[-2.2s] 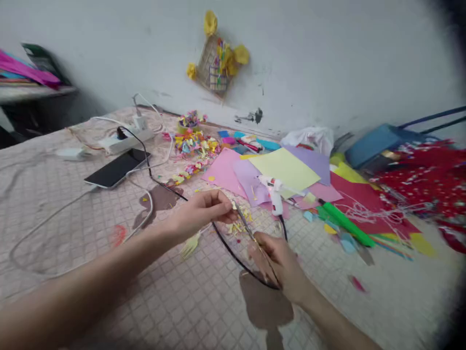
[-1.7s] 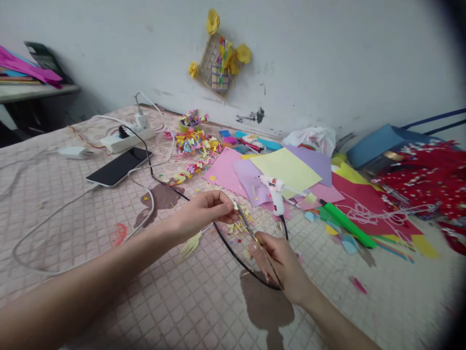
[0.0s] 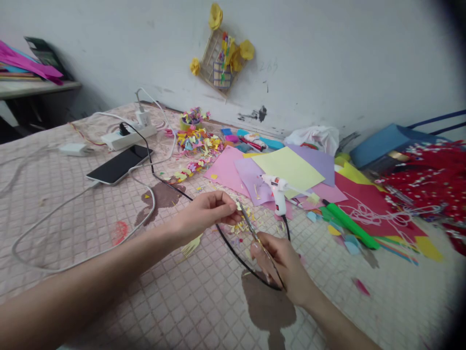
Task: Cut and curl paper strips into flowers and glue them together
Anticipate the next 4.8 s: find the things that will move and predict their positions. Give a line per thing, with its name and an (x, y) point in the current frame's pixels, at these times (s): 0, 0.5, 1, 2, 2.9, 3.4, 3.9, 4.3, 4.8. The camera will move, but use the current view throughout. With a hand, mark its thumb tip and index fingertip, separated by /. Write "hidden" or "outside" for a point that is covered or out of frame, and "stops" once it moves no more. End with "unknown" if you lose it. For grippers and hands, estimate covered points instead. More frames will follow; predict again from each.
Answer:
gold-handled scissors: (259, 243) (260, 243) (261, 243) (263, 243) (263, 242) (263, 243) (267, 246) stops
small pale yellow paper piece: (238, 206) (238, 206) (236, 209) (237, 211) (238, 209) (237, 211) (235, 220) (234, 223) (234, 224)
left hand: (242, 206)/(235, 211) (240, 206)/(234, 211) (239, 209)/(231, 211) (239, 213)/(232, 214) (240, 210)/(234, 212) (239, 213)/(232, 214) (236, 222)/(230, 222) (237, 225)/(231, 225) (237, 226)/(230, 225)
right hand: (247, 246)/(262, 263) (247, 246)/(264, 262) (252, 246)/(269, 265) (257, 247)/(264, 265) (257, 244)/(266, 264) (259, 245)/(265, 265) (270, 252)/(277, 273) (271, 254)/(284, 273) (265, 256)/(289, 268)

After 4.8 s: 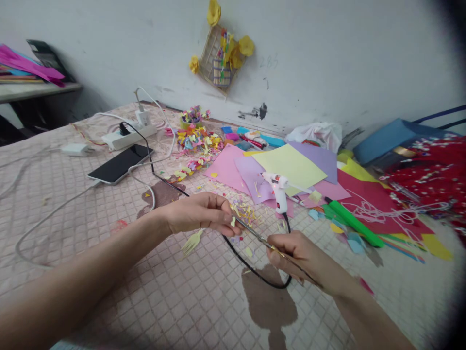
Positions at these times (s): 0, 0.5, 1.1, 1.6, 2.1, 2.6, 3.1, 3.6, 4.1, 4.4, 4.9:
gold-handled scissors: (269, 246) (266, 226) (269, 219) (266, 229) (267, 219) (258, 233) (252, 236) (251, 235) (250, 234) (252, 234) (258, 234)
small pale yellow paper piece: (233, 222) (242, 209) (250, 226) (248, 232) (248, 229) (243, 206) (236, 201) stops
left hand: (236, 223)/(229, 223) (243, 210)/(237, 213) (249, 225)/(247, 230) (249, 233)/(242, 238) (249, 229)/(244, 234) (242, 208)/(236, 213) (238, 201)/(233, 207) stops
right hand: (264, 254)/(290, 266) (262, 232)/(256, 247) (254, 231)/(255, 236) (253, 237)/(255, 239) (253, 228)/(252, 234) (250, 236)/(253, 252) (245, 239)/(253, 259) (243, 238)/(252, 258) (243, 238)/(251, 258) (244, 238)/(250, 257) (254, 238)/(260, 258)

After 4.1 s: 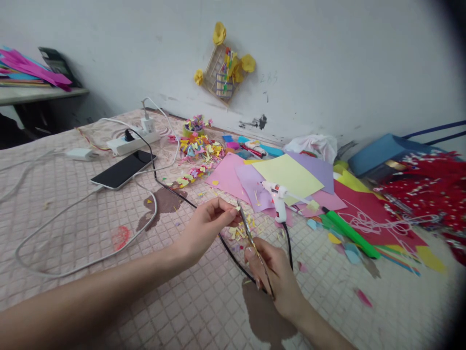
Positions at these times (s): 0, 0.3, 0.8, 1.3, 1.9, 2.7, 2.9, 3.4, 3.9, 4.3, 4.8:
gold-handled scissors: (252, 243) (254, 243) (259, 244) (261, 245) (264, 242) (273, 234) (276, 235) (275, 230) (274, 229) (275, 227) (272, 231)
small pale yellow paper piece: (249, 261) (249, 261) (249, 261) (249, 261) (249, 261) (249, 261) (249, 261) (249, 261) (254, 258) (258, 255) (256, 241)
left hand: (239, 211)/(235, 215) (239, 210)/(235, 216) (242, 212)/(236, 217) (242, 212)/(236, 217) (242, 212)/(234, 216) (215, 201)/(213, 207) (214, 200)/(210, 207) (209, 193)/(212, 193) (252, 258)/(254, 262) (253, 251)/(253, 255) (251, 236)/(255, 235)
right hand: (245, 247)/(252, 268) (246, 247)/(252, 267) (256, 247)/(262, 268) (255, 249)/(266, 268) (264, 246)/(267, 267) (271, 237)/(270, 254) (273, 237)/(271, 255) (274, 232)/(272, 251) (273, 230)/(270, 248) (269, 230)/(267, 246) (262, 242)/(264, 249)

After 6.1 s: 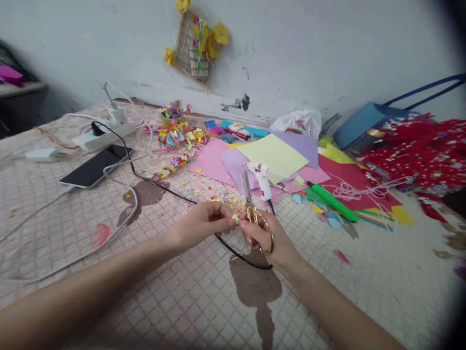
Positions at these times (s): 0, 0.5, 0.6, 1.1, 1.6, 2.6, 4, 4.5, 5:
gold-handled scissors: (250, 209) (250, 210) (250, 209) (239, 222) (239, 223) (240, 225) (248, 209) (247, 208) (236, 223)
small pale yellow paper piece: (236, 219) (234, 220) (232, 216) (219, 196) (218, 197) (217, 197) (232, 219) (228, 207) (218, 195)
left hand: (239, 223)/(233, 225) (238, 223)/(231, 226) (235, 219)/(229, 222) (223, 199)/(216, 202) (223, 199)/(216, 203) (221, 199)/(215, 202) (233, 220)/(228, 223) (230, 209)/(225, 214) (221, 196)/(217, 201)
right hand: (240, 220)/(241, 226) (238, 221)/(240, 230) (243, 216)/(241, 231) (235, 230)/(237, 242) (232, 230)/(243, 243) (233, 229)/(248, 246) (237, 219)/(237, 224) (243, 211)/(239, 228) (230, 227)/(232, 244)

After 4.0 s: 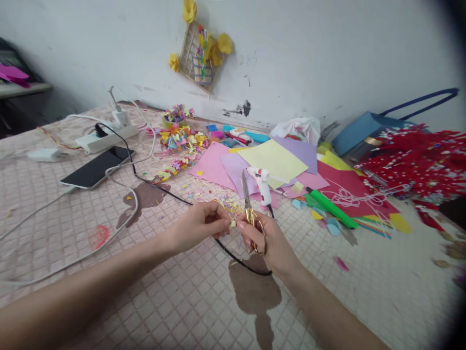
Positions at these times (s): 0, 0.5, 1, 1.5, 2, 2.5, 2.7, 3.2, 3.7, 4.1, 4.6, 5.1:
gold-handled scissors: (249, 213) (248, 212) (237, 228) (254, 211) (239, 226) (240, 231) stops
small pale yellow paper piece: (233, 223) (229, 211) (221, 199) (235, 222) (222, 200) stops
left hand: (234, 224)/(228, 227) (231, 213)/(226, 218) (223, 199)/(218, 205) (238, 226)/(232, 229) (225, 203)/(219, 207) stops
right hand: (237, 223)/(237, 228) (244, 215)/(239, 232) (231, 231)/(232, 248) (240, 220)/(241, 229) (232, 231)/(237, 249) (231, 235)/(243, 252) (231, 236)/(242, 252) (230, 234)/(242, 251) (232, 233)/(242, 251) (231, 235)/(241, 252) (230, 234)/(243, 253) (231, 233)/(237, 252)

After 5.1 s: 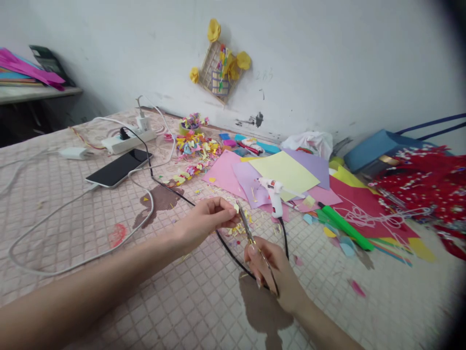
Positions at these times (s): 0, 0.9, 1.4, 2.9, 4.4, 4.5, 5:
gold-handled scissors: (252, 242) (251, 242) (251, 235) (263, 227) (254, 242) (254, 242) (253, 238)
small pale yellow paper piece: (236, 208) (236, 207) (236, 209) (245, 223) (237, 209) stops
left hand: (241, 211)/(233, 215) (240, 211)/(234, 215) (239, 211)/(233, 215) (247, 225)/(241, 231) (240, 209)/(232, 214) stops
right hand: (247, 243)/(250, 264) (244, 244)/(249, 263) (249, 239)/(249, 260) (262, 232)/(253, 249) (244, 247)/(257, 265) (244, 247)/(256, 265) (250, 242)/(252, 263)

